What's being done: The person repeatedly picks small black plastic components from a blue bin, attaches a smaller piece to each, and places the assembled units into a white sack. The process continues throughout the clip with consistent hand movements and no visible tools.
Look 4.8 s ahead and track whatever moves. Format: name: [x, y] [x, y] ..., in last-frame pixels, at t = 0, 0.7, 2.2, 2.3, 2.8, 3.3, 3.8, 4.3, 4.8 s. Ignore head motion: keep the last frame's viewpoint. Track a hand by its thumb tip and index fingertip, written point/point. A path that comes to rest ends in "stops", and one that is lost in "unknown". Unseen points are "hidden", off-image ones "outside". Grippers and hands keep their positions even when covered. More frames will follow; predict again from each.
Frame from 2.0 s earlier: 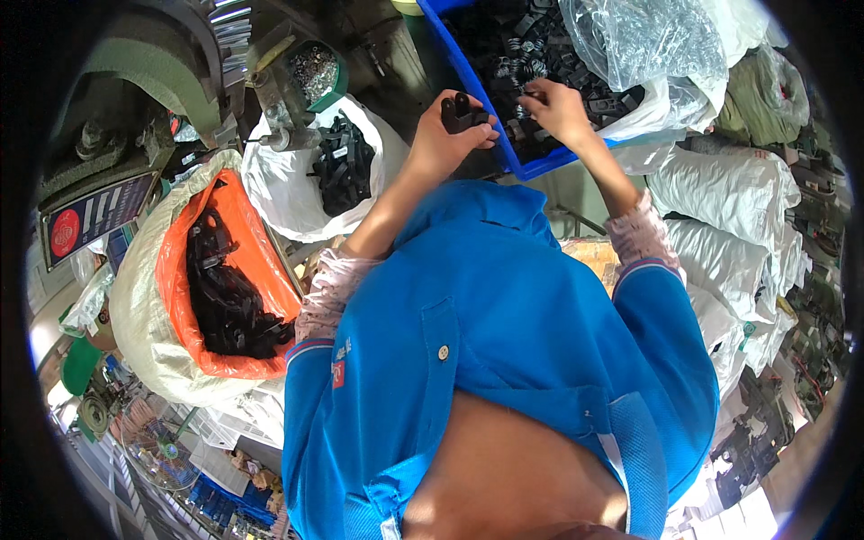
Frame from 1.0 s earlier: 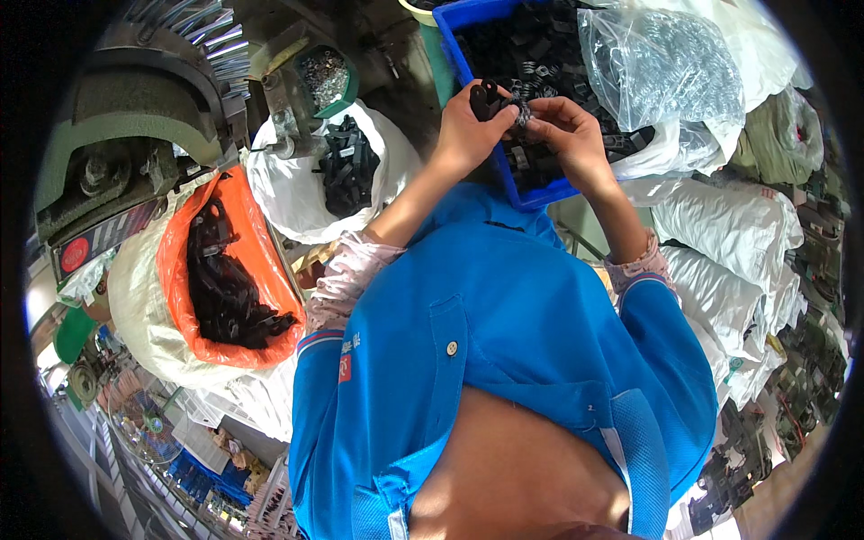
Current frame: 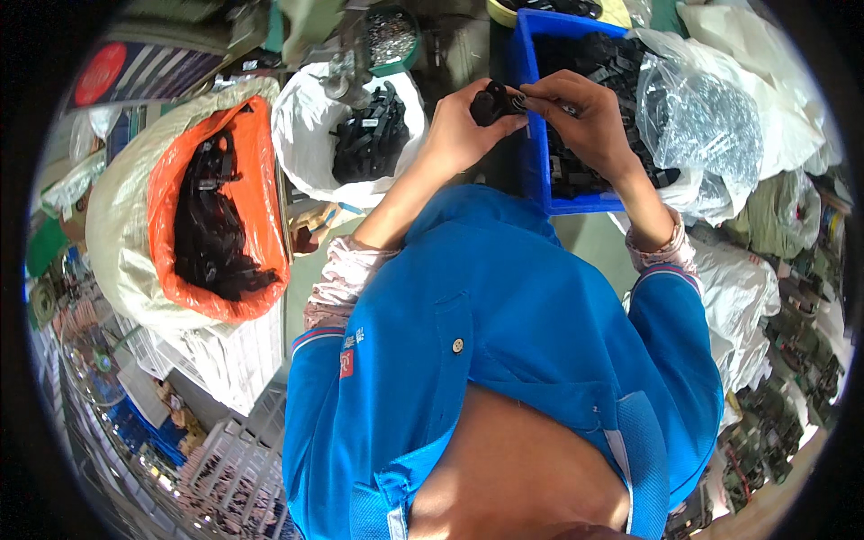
long black plastic strap: [489, 104] [383, 119] [433, 166] [434, 165] [438, 119] [430, 122] [398, 106] [348, 130] [329, 121]
small metal buckle: [517, 100] [406, 90] [443, 115] [444, 114] hidden hidden hidden hidden hidden
black plastic buckle cover: [567, 107] [422, 94] [447, 97] [447, 98] [452, 102] [438, 106] [405, 89] [361, 107] [337, 105]
short black plastic strap: hidden hidden hidden hidden hidden outside [460, 21] [397, 78] [367, 85]
left hand: [521, 122]/[512, 99] [414, 104]/[394, 92] [447, 137]/[448, 113] [448, 135]/[449, 117] [454, 120]/[439, 121] [437, 121]/[424, 134] [406, 104]/[391, 116] [370, 129]/[349, 136] [340, 130]/[326, 124]
right hand: [536, 103]/[528, 87] [441, 102]/[431, 93] [459, 83]/[451, 78] [459, 84]/[453, 81] [471, 97]/[453, 92] outside [471, 21]/[462, 14] [413, 82]/[395, 65] [378, 92]/[361, 74]

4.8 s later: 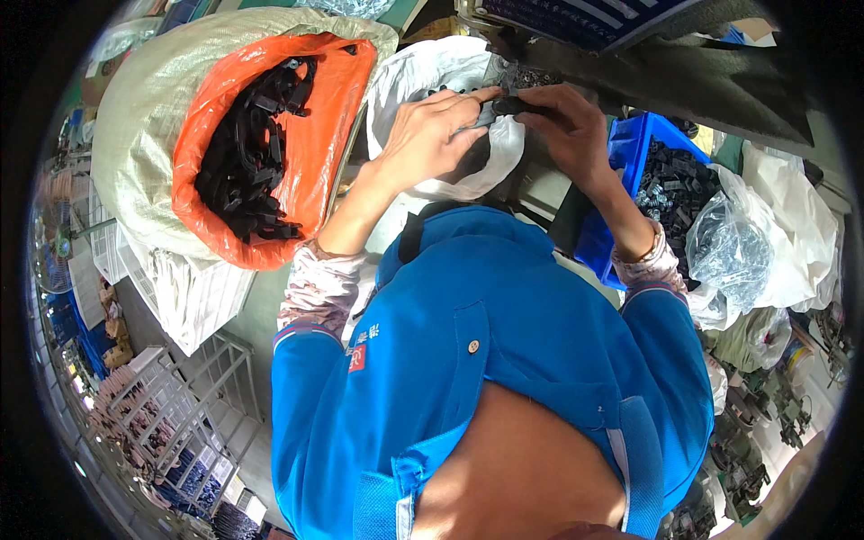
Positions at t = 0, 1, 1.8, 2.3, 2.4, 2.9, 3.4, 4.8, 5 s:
long black plastic strap: [475, 119] [462, 86] [487, 81] hidden hidden hidden hidden hidden hidden
black plastic buckle cover: [491, 109] [490, 86] [505, 75] hidden hidden hidden hidden hidden hidden
short black plastic strap: [524, 107] [515, 79] [533, 74] hidden hidden hidden hidden hidden hidden
long black plastic strap: hidden hidden hidden [306, 87] [308, 82] [283, 109] [490, 177] [618, 185] [622, 186]
left hand: [481, 133]/[471, 120] [471, 97]/[471, 79] [480, 95]/[481, 77] [307, 105]/[292, 92] [309, 103]/[295, 92] [239, 115]/[251, 105] [514, 136]/[517, 127] [631, 197]/[636, 193] [633, 208]/[636, 199]
right hand: [528, 119]/[526, 94] [540, 85]/[535, 74] [557, 71]/[558, 66] [541, 82]/[536, 72] [541, 79]/[536, 70] [497, 78]/[500, 72] [677, 217]/[679, 201] [620, 224]/[624, 222] [627, 224]/[631, 220]

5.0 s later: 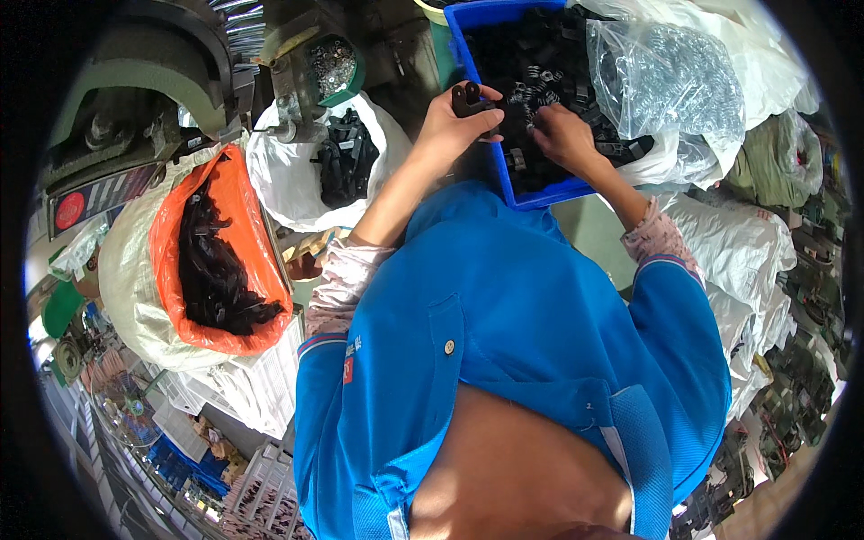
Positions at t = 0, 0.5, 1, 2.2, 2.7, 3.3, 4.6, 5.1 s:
long black plastic strap: [468, 101] [499, 101] [479, 90] [450, 147] [388, 155] [360, 127] [405, 167] [410, 166]
small metal buckle: [532, 120] [534, 114] [521, 103] [454, 114] [405, 132] [396, 109] [406, 101] [415, 108]
black plastic buckle cover: hidden hidden hidden [497, 123] [455, 109] [410, 97] [414, 75] [418, 86]
left hand: [498, 113]/[497, 101] [525, 114]/[518, 104] [511, 97]/[508, 92] [438, 95]/[442, 92] [401, 109]/[403, 106] [389, 122]/[387, 112] [401, 129]/[411, 111] [413, 133]/[415, 108]
right hand: [537, 126]/[541, 119] [550, 112]/[544, 112] [530, 100]/[522, 99] [472, 123]/[464, 108] [411, 140]/[382, 102] [419, 87]/[414, 71] [431, 56]/[415, 56] [429, 73]/[417, 69]

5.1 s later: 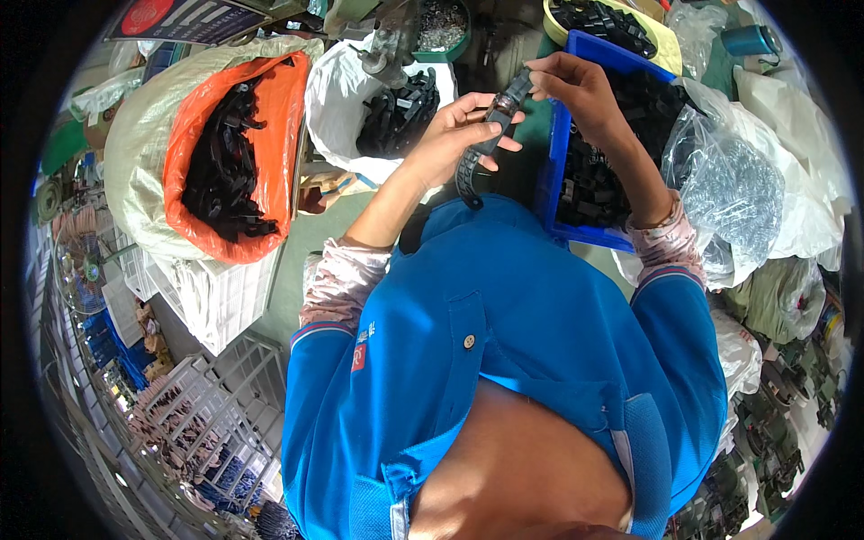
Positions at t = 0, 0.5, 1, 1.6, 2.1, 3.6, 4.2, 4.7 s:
long black plastic strap: [477, 151] [482, 148] [506, 105] [501, 100] [444, 89] [359, 62] stops
black plastic buckle cover: [520, 85] [517, 96] [529, 85] [517, 89] [454, 77] [376, 51] stops
short black plastic strap: hidden hidden hidden [571, 12] [561, 3] [422, 43] [393, 47] [392, 49]
left hand: [497, 123]/[507, 103] [509, 113]/[512, 100] [530, 104]/[511, 83] [513, 110]/[491, 121] [454, 99]/[440, 110] [370, 67]/[350, 60] [355, 72]/[354, 57] [356, 76]/[355, 64]
right hand: [536, 79]/[525, 70] [534, 84]/[527, 78] [551, 83]/[544, 79] [580, 15]/[576, 6] outside [407, 55]/[409, 40] [466, 39]/[460, 22] [472, 45]/[467, 26]

